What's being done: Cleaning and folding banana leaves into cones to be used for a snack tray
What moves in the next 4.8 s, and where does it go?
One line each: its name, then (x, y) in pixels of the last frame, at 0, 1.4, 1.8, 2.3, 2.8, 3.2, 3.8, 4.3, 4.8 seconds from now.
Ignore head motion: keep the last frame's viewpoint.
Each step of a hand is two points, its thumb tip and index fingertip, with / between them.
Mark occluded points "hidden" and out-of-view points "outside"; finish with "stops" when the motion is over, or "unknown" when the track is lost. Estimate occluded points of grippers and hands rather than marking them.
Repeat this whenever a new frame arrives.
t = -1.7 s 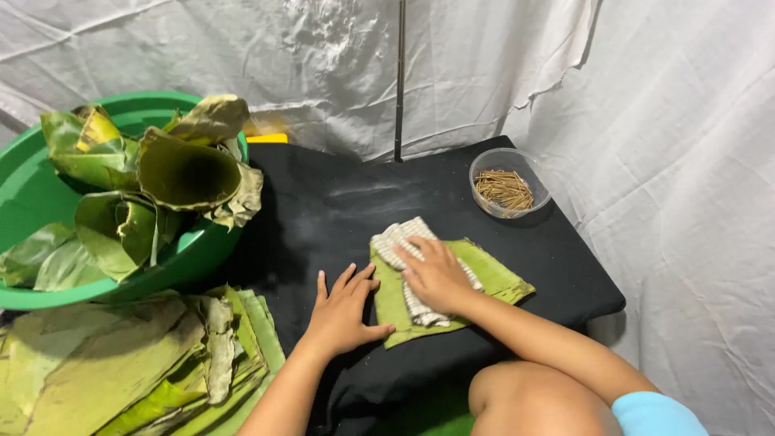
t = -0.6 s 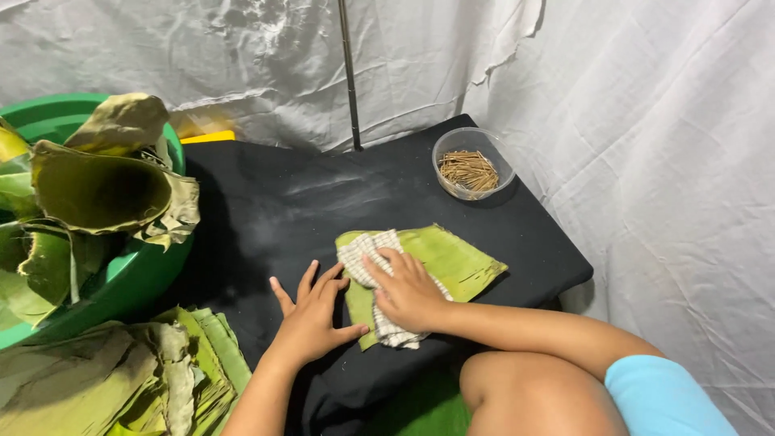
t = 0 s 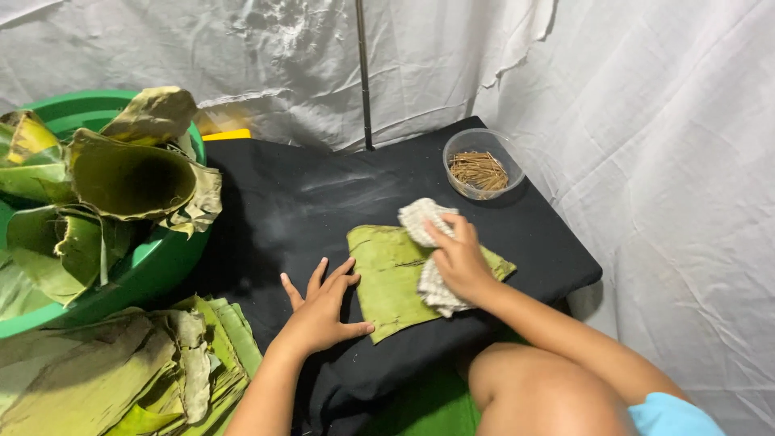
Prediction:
white checkered cloth: (438, 257) (388, 287) (444, 265) (400, 284) (452, 265) (544, 253) stops
banana leaf piece: (409, 275) (409, 275) (409, 275) (409, 275) (409, 275) (409, 275) (408, 283) (384, 347) (367, 336)
left hand: (368, 330)/(355, 281) (366, 334)/(354, 287) (371, 333)/(356, 287) (366, 333)/(357, 289) (371, 335)/(357, 290) (371, 329)/(358, 288) (365, 299)/(356, 266) (372, 307)/(377, 283) (349, 292)/(355, 254)
right hand: (440, 252)/(423, 223) (378, 299)/(370, 258) (446, 268)/(422, 242) (379, 299)/(369, 257) (456, 270)/(428, 252) (522, 245)/(510, 232) (459, 220)/(448, 214) (375, 260)/(358, 259) (414, 214)/(411, 225)

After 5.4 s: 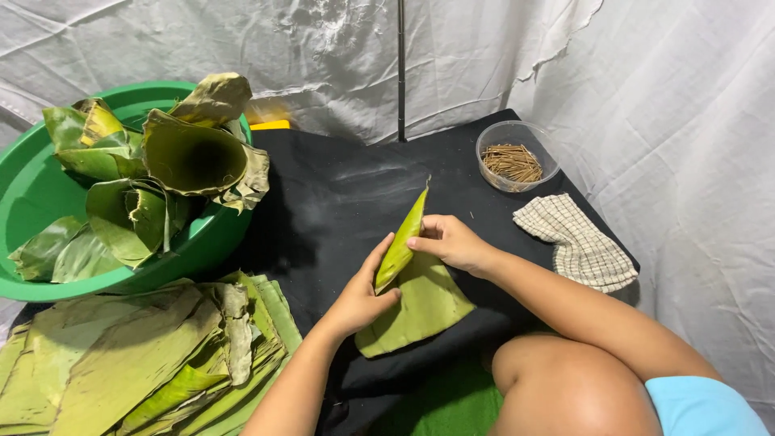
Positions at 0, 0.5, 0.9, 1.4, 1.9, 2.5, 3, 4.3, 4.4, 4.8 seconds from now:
banana leaf piece: (414, 288) (404, 288) (412, 292) (414, 284) (396, 240) (375, 244) (359, 237) (369, 245) (364, 245) (359, 258)
left hand: (392, 293)/(392, 231) (400, 291)/(383, 230) (387, 287)/(397, 246) (373, 245)/(377, 239) (343, 257)/(365, 221) (368, 257)/(359, 242) (356, 255)/(350, 242) (365, 248)/(364, 242) (362, 246)/(360, 245) (347, 245)/(356, 238)
right hand: (405, 244)/(403, 241) (398, 254)/(402, 253) (447, 183)/(452, 213) (414, 247)/(412, 225) (406, 273)/(394, 257) (419, 300)/(379, 273) (415, 263)/(397, 259) (407, 260)/(395, 251) (412, 262)/(402, 239) (399, 268)/(390, 249)

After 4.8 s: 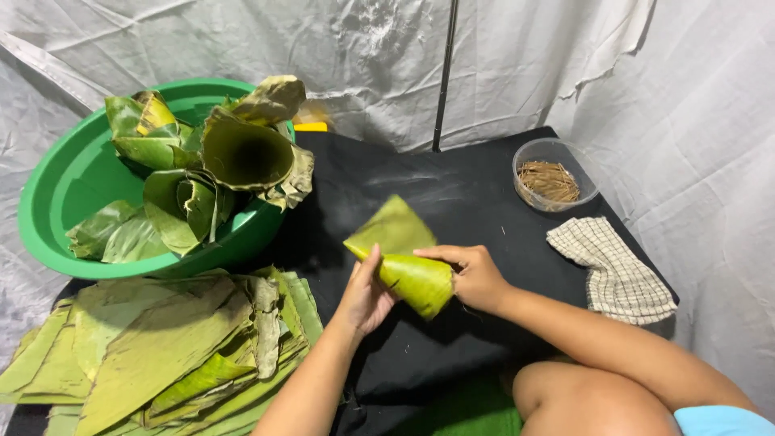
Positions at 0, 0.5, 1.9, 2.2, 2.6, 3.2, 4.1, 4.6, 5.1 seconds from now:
banana leaf piece: (403, 260) (394, 278) (403, 282) (404, 278) (401, 280) (399, 255) (438, 265) (430, 257) (421, 236)
left hand: (377, 250)/(385, 244) (374, 251)/(368, 242) (385, 250)/(374, 231) (382, 250)/(385, 231) (380, 258)/(381, 230) (383, 260)/(356, 242) (424, 301)/(451, 278) (432, 292)/(412, 247) (424, 273)/(422, 258)
right hand: (427, 277)/(420, 257) (424, 278)/(408, 261) (437, 282)/(396, 254) (427, 281)/(400, 249) (432, 297)/(402, 257) (454, 243)/(440, 234) (440, 272)/(438, 227) (436, 255)/(438, 215) (515, 218)/(522, 179)

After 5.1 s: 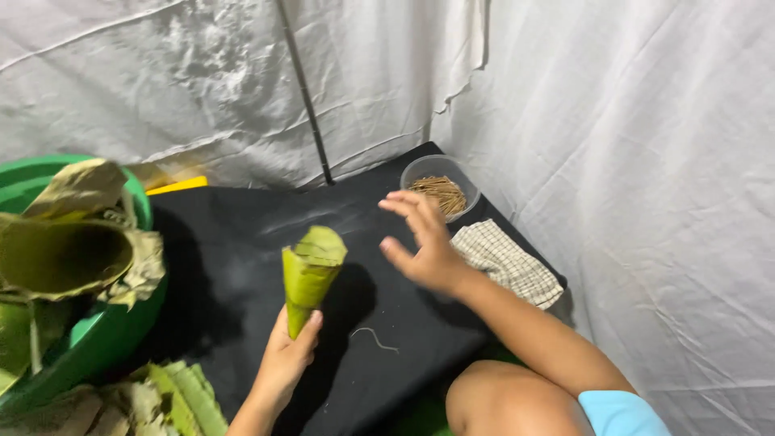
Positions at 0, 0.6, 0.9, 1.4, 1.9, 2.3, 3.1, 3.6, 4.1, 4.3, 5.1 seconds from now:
banana leaf piece: (309, 276) (366, 204) (366, 201) (363, 202) (359, 194) (370, 214) (368, 228) (367, 229) (367, 226) (367, 227) (377, 230)
thin wooden pin: hidden hidden hidden (414, 170) (409, 201) (405, 231) (399, 216) (393, 223) (391, 223) (391, 225) (403, 221)
left hand: (317, 317)/(316, 299) (361, 216)/(381, 213) (360, 213)/(382, 211) (353, 214)/(379, 206) (365, 215)/(376, 206) (375, 235)/(355, 225) (389, 239)/(379, 235) (388, 235)/(383, 233) (387, 231)/(383, 232) (388, 231)/(383, 233) (396, 241)/(393, 234)
right hand: (386, 245)/(383, 205) (420, 190)/(425, 193) (411, 190)/(417, 190) (421, 172)/(420, 170) (389, 228)/(387, 226) (405, 227)/(406, 227) (404, 220)/(404, 214) (399, 221)/(398, 220) (398, 223)/(397, 223) (395, 225)/(395, 225) (407, 218)/(408, 218)

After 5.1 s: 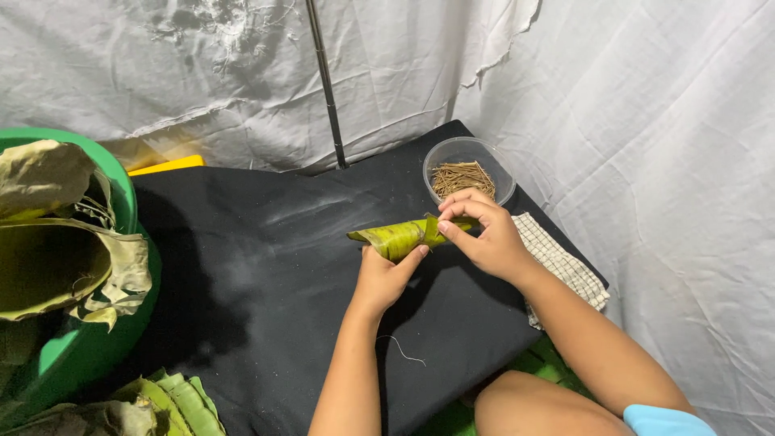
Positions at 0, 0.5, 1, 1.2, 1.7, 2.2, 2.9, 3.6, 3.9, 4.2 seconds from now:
banana leaf piece: (402, 236) (398, 236) (405, 231) (407, 227) (386, 230) (378, 227) (380, 232) (384, 228) (389, 229) (381, 227)
left hand: (424, 250)/(419, 241) (423, 246)/(418, 236) (418, 238)/(404, 237) (388, 228)/(375, 246) (397, 223)/(330, 224) (389, 221)/(378, 212) (392, 227)/(381, 215) (402, 228)/(360, 215) (402, 227)/(370, 219) (400, 227)/(380, 219)
right hand: (441, 225)/(442, 225) (435, 234)/(436, 231) (453, 230)/(447, 210) (459, 225)/(455, 208) (426, 254)/(426, 234) (421, 257)/(423, 238) (424, 260)/(425, 241) (430, 257)/(427, 251) (430, 255)/(436, 227) (427, 255)/(429, 242)

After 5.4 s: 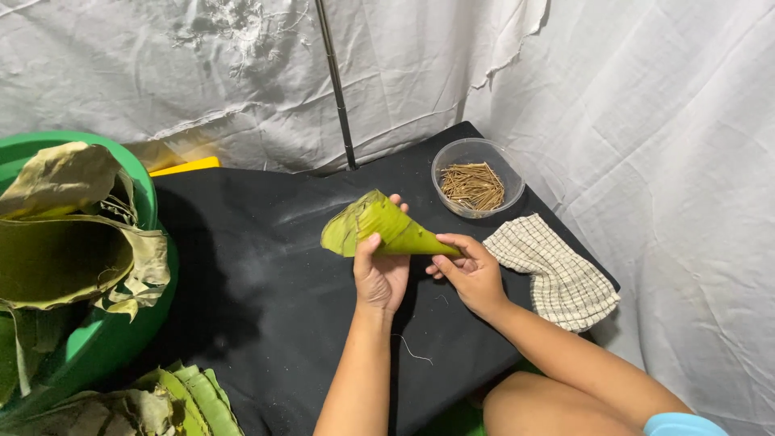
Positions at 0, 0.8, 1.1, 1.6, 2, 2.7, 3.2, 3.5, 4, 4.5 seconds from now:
banana leaf piece: (381, 229) (406, 215) (399, 205) (389, 210) (415, 215) (409, 231) (416, 226) (394, 234) (120, 338) (70, 246)
left hand: (378, 235)/(380, 201) (403, 221)/(390, 232) (415, 223)/(396, 222) (404, 235)/(396, 218) (404, 227)/(382, 197) (395, 219)/(393, 210) (398, 219)/(375, 201) (383, 237)/(349, 197) (57, 353)/(49, 282) (144, 314)/(57, 279)
right hand: (437, 259)/(439, 236) (440, 250)/(440, 235) (440, 253)/(433, 243) (438, 251)/(436, 228) (464, 241)/(447, 205) (429, 278)/(411, 257) (439, 226)/(425, 201) (432, 218)/(397, 194) (110, 311)/(68, 278) (93, 235)/(90, 200)

